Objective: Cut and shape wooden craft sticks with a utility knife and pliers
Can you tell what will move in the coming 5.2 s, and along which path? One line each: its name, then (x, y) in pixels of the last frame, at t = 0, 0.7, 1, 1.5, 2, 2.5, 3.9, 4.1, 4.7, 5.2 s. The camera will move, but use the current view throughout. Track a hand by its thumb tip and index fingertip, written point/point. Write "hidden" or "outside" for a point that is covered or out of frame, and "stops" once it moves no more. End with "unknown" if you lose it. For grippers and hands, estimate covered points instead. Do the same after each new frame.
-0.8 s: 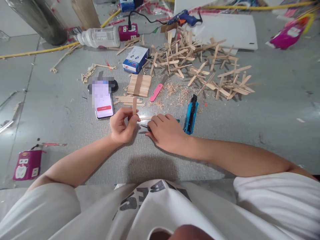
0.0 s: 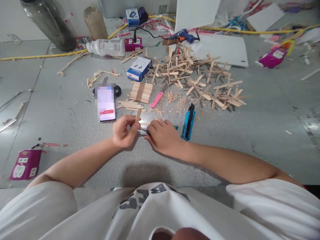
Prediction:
wooden craft stick: (138, 116) (142, 129) (141, 121) (135, 109) (132, 109) (129, 108) (147, 117) (147, 118) (146, 114) (146, 117)
green-handled pliers: (151, 132) (151, 132) (149, 130) (148, 129) (151, 133) (151, 140) (219, 132) stops
blue utility knife: (189, 122) (189, 122) (189, 122) (189, 122) (189, 122) (189, 122) (185, 125) (180, 126) (180, 129) (180, 138)
left hand: (137, 124)/(140, 121) (140, 132)/(142, 133) (139, 127)/(139, 126) (131, 110)/(127, 102) unknown
right hand: (144, 137)/(149, 132) (143, 135)/(147, 132) (142, 132)/(146, 129) (140, 133)/(145, 128) (150, 136)/(153, 128) (144, 143)/(152, 134) (194, 124)/(178, 122) (189, 124)/(177, 125) (170, 122)/(172, 125) (160, 131)/(161, 132)

